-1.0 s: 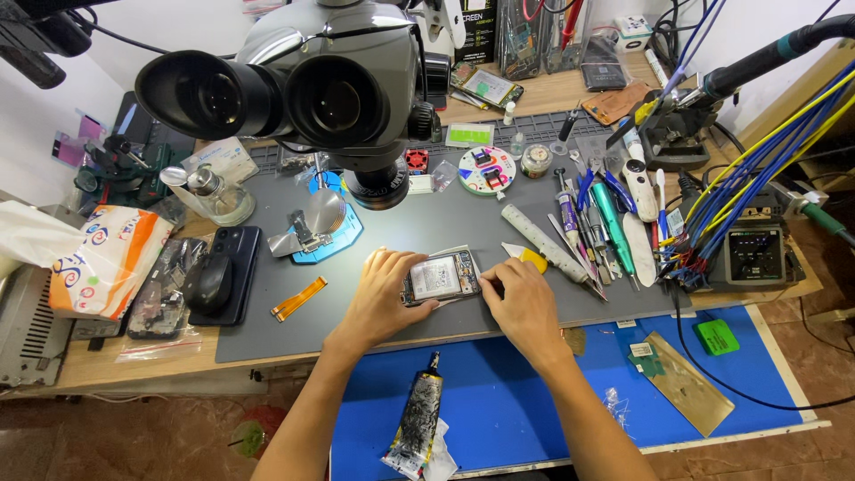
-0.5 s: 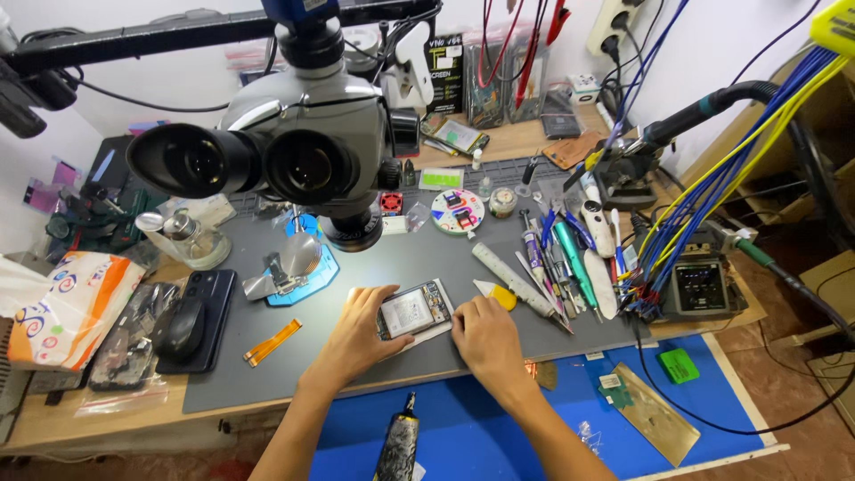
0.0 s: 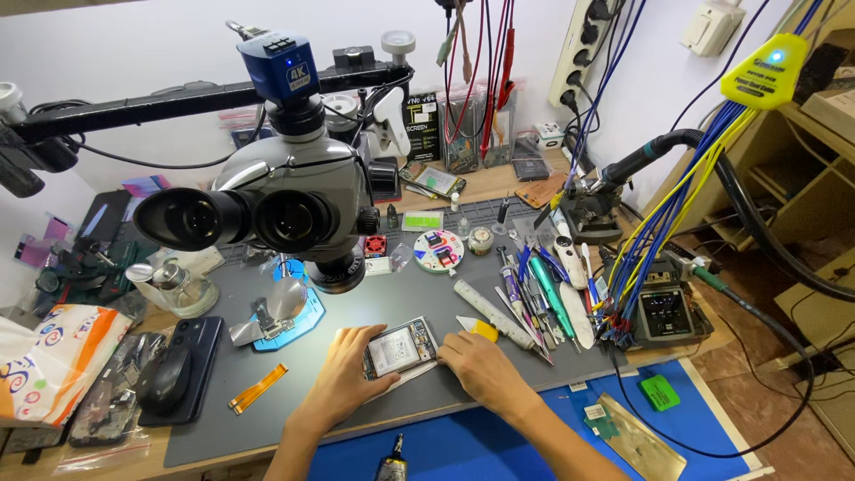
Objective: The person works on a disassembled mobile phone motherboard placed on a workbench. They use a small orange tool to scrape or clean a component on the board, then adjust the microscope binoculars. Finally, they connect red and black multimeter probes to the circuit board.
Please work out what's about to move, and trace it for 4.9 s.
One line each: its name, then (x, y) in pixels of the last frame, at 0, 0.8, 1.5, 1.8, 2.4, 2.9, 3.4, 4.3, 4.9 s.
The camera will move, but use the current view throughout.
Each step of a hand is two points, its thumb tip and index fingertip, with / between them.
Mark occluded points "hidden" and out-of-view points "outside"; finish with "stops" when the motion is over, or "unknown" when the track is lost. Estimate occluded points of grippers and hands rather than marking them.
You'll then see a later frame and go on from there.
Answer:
disassembled smartphone: (395, 350) (393, 358) (390, 362) stops
red multimeter probe: (486, 138) (486, 138) (486, 138) (521, 125) (535, 222) (454, 379) (432, 432) (328, 350) (314, 357)
black multimeter probe: hidden hidden hidden hidden (526, 223) (454, 364) (423, 439) (457, 319) (425, 357)
left hand: (397, 378)/(385, 328) (393, 376)/(371, 324) (346, 358)/(338, 340) (348, 358)/(341, 340) (345, 360)/(340, 343) (382, 402)/(384, 372) (421, 454)/(439, 446) (325, 350)/(330, 346) (313, 357)/(317, 346)
right hand: (446, 358)/(446, 363) (446, 369)/(451, 368) (514, 22)/(521, 6) outside (545, 103)/(533, 84) (451, 310)/(451, 305) (460, 351)/(453, 339) (442, 317)/(435, 313) (404, 388)/(402, 340)

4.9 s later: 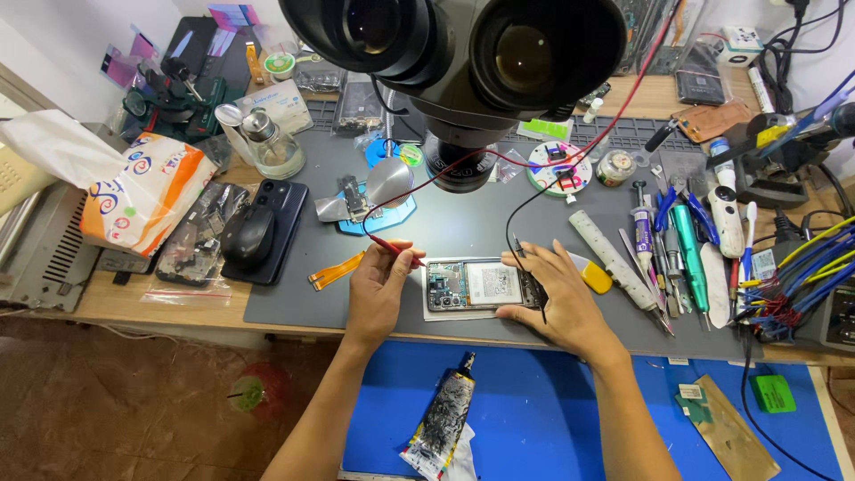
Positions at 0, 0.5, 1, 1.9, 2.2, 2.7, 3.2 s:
red multimeter probe: (391, 250) (417, 259) (423, 247) (445, 200) (425, 213) (412, 231) (412, 240)
black multimeter probe: (529, 286) (530, 288) (529, 278) (549, 268) (555, 269) (579, 276) (577, 266)
left hand: (409, 254)/(413, 243) (427, 268)/(429, 259) (426, 257)/(426, 250) (443, 205)/(436, 205) (426, 227)/(433, 214) (420, 245)/(426, 229) (422, 249)/(430, 231)
right hand: (497, 312)/(506, 260) (496, 317)/(509, 258) (496, 318)/(507, 259) (518, 286)/(527, 254) (528, 278)/(531, 252) (555, 267)/(548, 245) (553, 264)/(548, 256)

